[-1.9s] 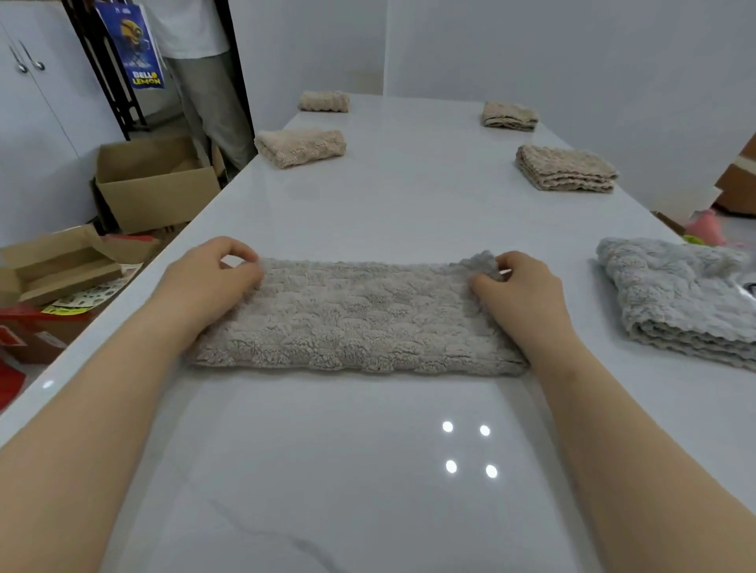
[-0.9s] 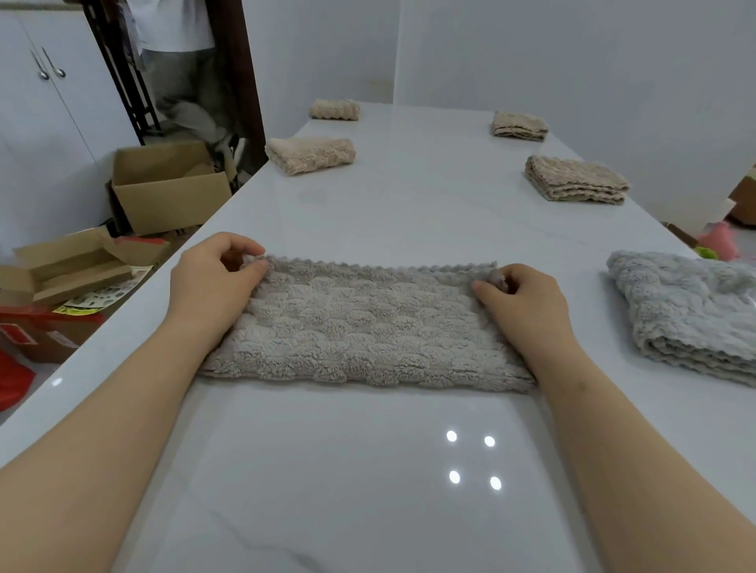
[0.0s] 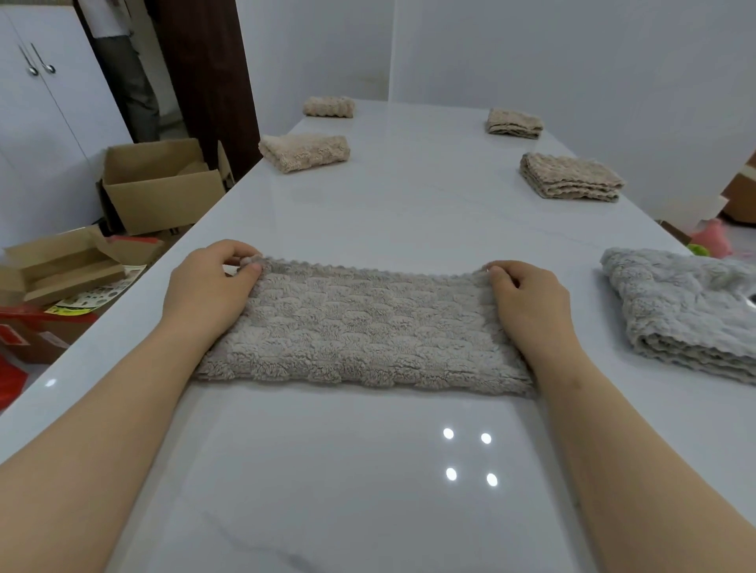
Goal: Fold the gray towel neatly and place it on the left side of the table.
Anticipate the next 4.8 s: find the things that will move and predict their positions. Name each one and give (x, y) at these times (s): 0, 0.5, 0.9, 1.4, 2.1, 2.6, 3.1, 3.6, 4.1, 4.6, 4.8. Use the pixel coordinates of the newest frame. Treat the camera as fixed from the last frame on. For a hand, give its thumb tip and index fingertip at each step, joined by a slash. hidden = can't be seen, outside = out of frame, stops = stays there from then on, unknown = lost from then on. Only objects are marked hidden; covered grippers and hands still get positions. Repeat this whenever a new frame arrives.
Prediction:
gray textured towel: (369, 328) (367, 321) (369, 321) (381, 318) (397, 315) (366, 312) (343, 309) (354, 310) (370, 311) (377, 319) (379, 321)
left hand: (258, 256)/(262, 254) (248, 251)/(246, 254) (264, 240)/(268, 212) (379, 332)/(377, 284) (412, 327)/(422, 295) (360, 298)/(343, 235) (317, 305)/(322, 265) (320, 299)/(325, 271) (334, 286)/(330, 275) (370, 313)/(362, 271) (368, 318)/(362, 280)
right hand: (494, 265)/(479, 264) (501, 252)/(496, 249) (481, 269)/(493, 251) (478, 291)/(504, 309) (507, 275)/(508, 262) (457, 265)/(450, 264) (392, 298)/(392, 280) (402, 311)/(400, 268) (410, 297)/(401, 268) (397, 306)/(390, 274) (399, 308)/(391, 278)

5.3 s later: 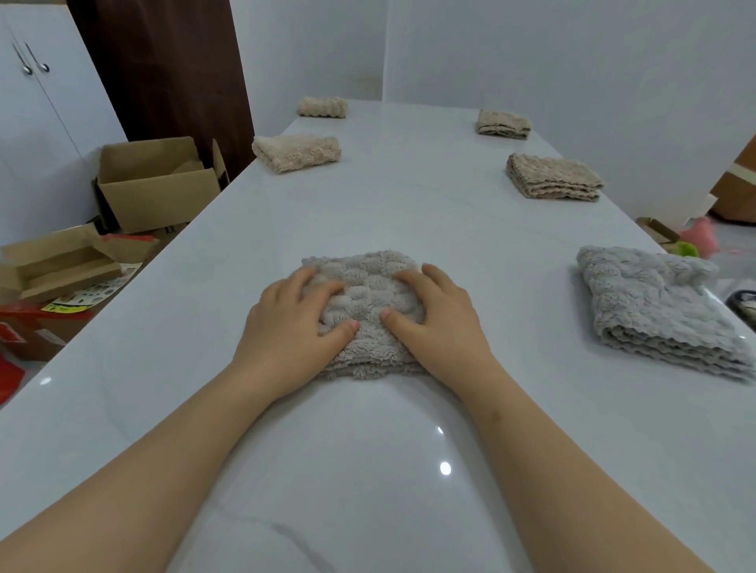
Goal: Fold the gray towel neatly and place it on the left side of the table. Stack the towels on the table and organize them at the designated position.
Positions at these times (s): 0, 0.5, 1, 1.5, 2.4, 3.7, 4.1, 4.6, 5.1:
gray textured towel: (366, 313) (362, 318) (341, 293) (244, 266) (221, 262) stops
left hand: (359, 311)/(340, 273) (361, 330)/(313, 313) (319, 285)/(297, 265) (204, 248)/(210, 229) (221, 208)/(236, 196) (555, 277)/(558, 269) (646, 319)/(581, 325) (668, 315)/(689, 327) (701, 328)/(670, 365)
right hand: (381, 304)/(394, 265) (382, 314)/(416, 319) (359, 282)/(379, 284) (248, 264)/(262, 272) (265, 248)/(301, 250) (628, 288)/(622, 284) (734, 281)/(705, 257) (692, 278)/(660, 265) (689, 262)/(671, 260)

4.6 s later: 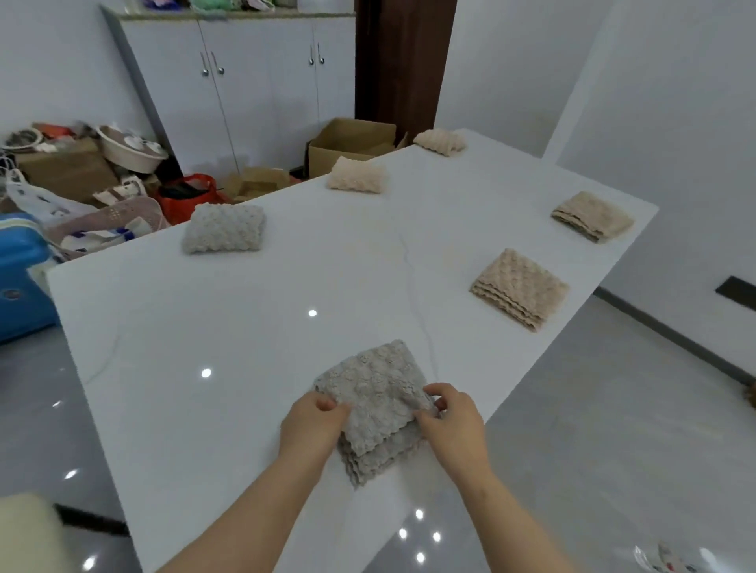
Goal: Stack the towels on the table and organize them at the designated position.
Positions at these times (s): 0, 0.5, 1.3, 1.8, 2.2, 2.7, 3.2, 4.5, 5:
gray textured towel: (376, 408) (382, 407) (359, 413) (369, 424) (374, 434) (383, 430) (383, 430) (383, 430) (386, 437)
beige folded towel: (520, 288) (520, 288) (520, 288) (520, 288) (520, 288) (520, 288) (519, 293) (529, 308) (529, 308)
left hand: (344, 401)/(335, 412) (350, 423)/(313, 424) (326, 406)/(281, 381) (372, 462)/(348, 420) (364, 449)/(333, 402) (398, 351)/(403, 336) (496, 307)/(480, 304) (427, 386)/(417, 373) (375, 484)/(342, 473)
right hand: (421, 408)/(420, 386) (420, 393)/(429, 388) (396, 414)/(398, 400) (397, 426)/(393, 375) (406, 424)/(398, 383) (452, 345)/(445, 336) (545, 269)/(530, 254) (486, 340)/(472, 338) (429, 435)/(415, 412)

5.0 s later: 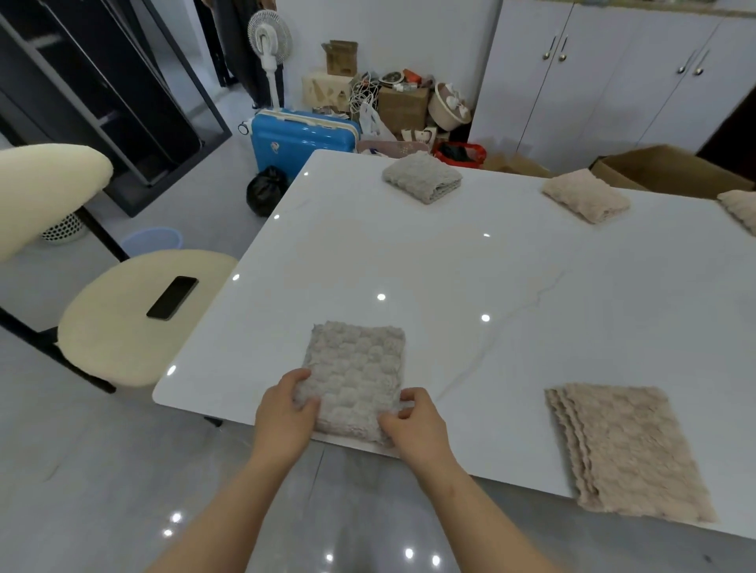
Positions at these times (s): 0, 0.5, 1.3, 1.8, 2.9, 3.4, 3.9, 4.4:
beige folded towel: (630, 449) (630, 449) (627, 444) (616, 433) stops
left hand: (314, 395)/(307, 368) (402, 392)/(409, 363) (591, 423)/(576, 378) outside outside outside outside outside
right hand: (378, 413)/(393, 394) (477, 393)/(476, 381) (686, 449)/(685, 421) outside outside outside outside outside

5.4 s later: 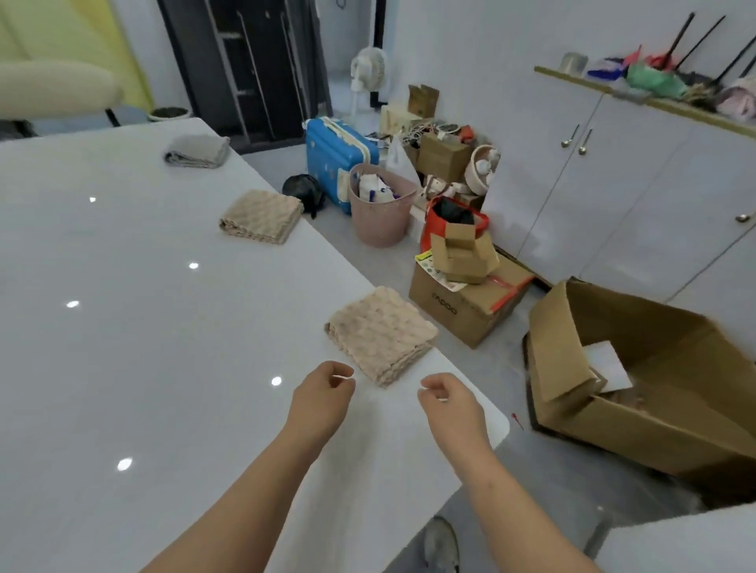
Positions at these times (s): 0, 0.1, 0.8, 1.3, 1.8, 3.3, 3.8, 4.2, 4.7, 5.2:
beige folded towel: (380, 333) (380, 333) (394, 334) (382, 336) (392, 328) (339, 247) (339, 247) (339, 247) (339, 247) hidden
beige folded towel: (261, 216) (261, 216) (261, 216) (261, 216) (261, 216) (254, 212) (253, 212) (259, 211) (266, 203) (259, 201)
left hand: (345, 375)/(353, 368) (347, 349)/(346, 343) (356, 322)/(336, 335) (358, 329)/(323, 325) (360, 293)/(341, 281) (271, 209)/(259, 216) (263, 212)/(251, 212) (267, 217)/(261, 216) (252, 194)/(229, 195) (225, 154)/(224, 151)
right hand: (424, 386)/(419, 378) (429, 346)/(424, 341) (412, 314)/(410, 305) (393, 316)/(393, 303) (391, 283)/(390, 287) (266, 187)/(251, 183) (261, 196)/(247, 198) (268, 193)/(260, 192) (259, 183)/(252, 185) (230, 148)/(225, 147)

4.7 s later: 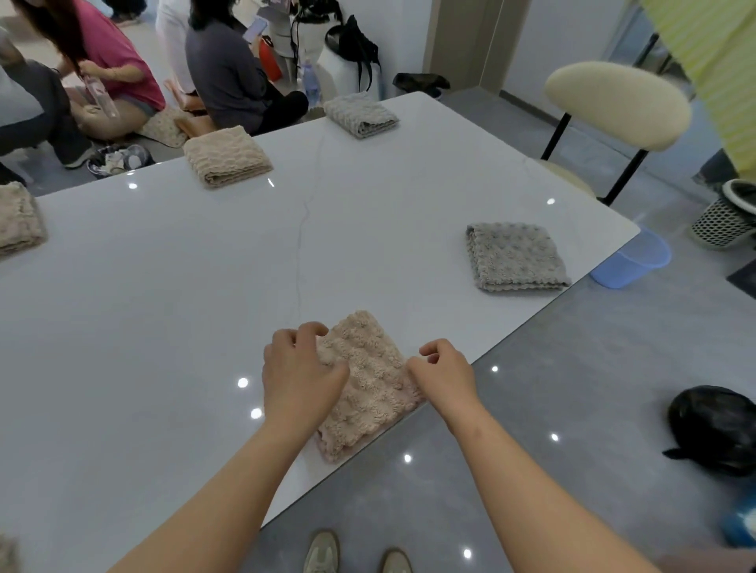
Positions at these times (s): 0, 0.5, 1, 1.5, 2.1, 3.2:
gray textured towel: (516, 256) (516, 256) (511, 259) (507, 260) (511, 267) (523, 270)
left hand: (337, 358)/(325, 326) (458, 291)/(466, 287) (504, 266)/(466, 262) (486, 265)/(462, 251) (495, 273)/(463, 255) (501, 267)/(469, 248)
right hand: (409, 362)/(414, 351) (507, 292)/(504, 285) (543, 241)/(534, 223) (538, 251)/(534, 242) (545, 257)/(542, 253) (572, 247)/(570, 244)

